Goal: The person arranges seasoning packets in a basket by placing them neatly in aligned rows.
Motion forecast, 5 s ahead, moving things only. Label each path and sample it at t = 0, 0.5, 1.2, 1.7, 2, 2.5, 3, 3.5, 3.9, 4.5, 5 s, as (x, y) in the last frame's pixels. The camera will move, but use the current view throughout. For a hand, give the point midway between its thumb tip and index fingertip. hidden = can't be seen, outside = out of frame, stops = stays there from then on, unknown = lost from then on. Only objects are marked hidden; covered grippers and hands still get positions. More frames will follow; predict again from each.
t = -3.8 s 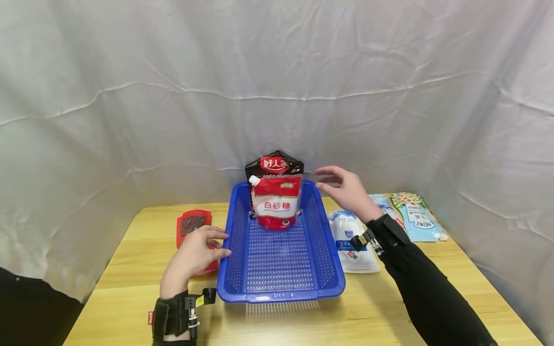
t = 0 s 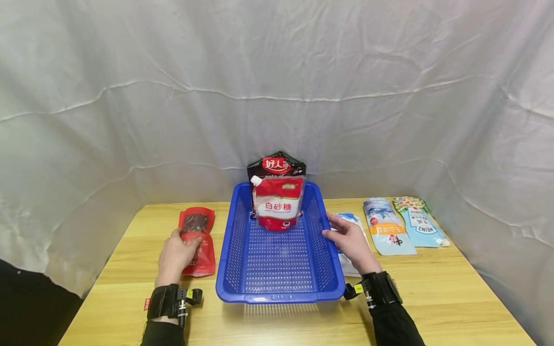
red dried chili packet: (197, 241) (189, 238) (175, 219) (173, 212) (186, 213) (226, 217) (253, 226) (267, 238) (276, 247) (277, 251) (279, 244)
left hand: (191, 235) (184, 230) (169, 212) (173, 203) (188, 202) (220, 207) (247, 215) (265, 226) (276, 238) (279, 243) (277, 235)
right hand: (327, 222) (327, 222) (326, 222) (326, 222) (326, 222) (330, 219) (335, 212) (324, 215) (312, 220) (309, 222) (314, 218)

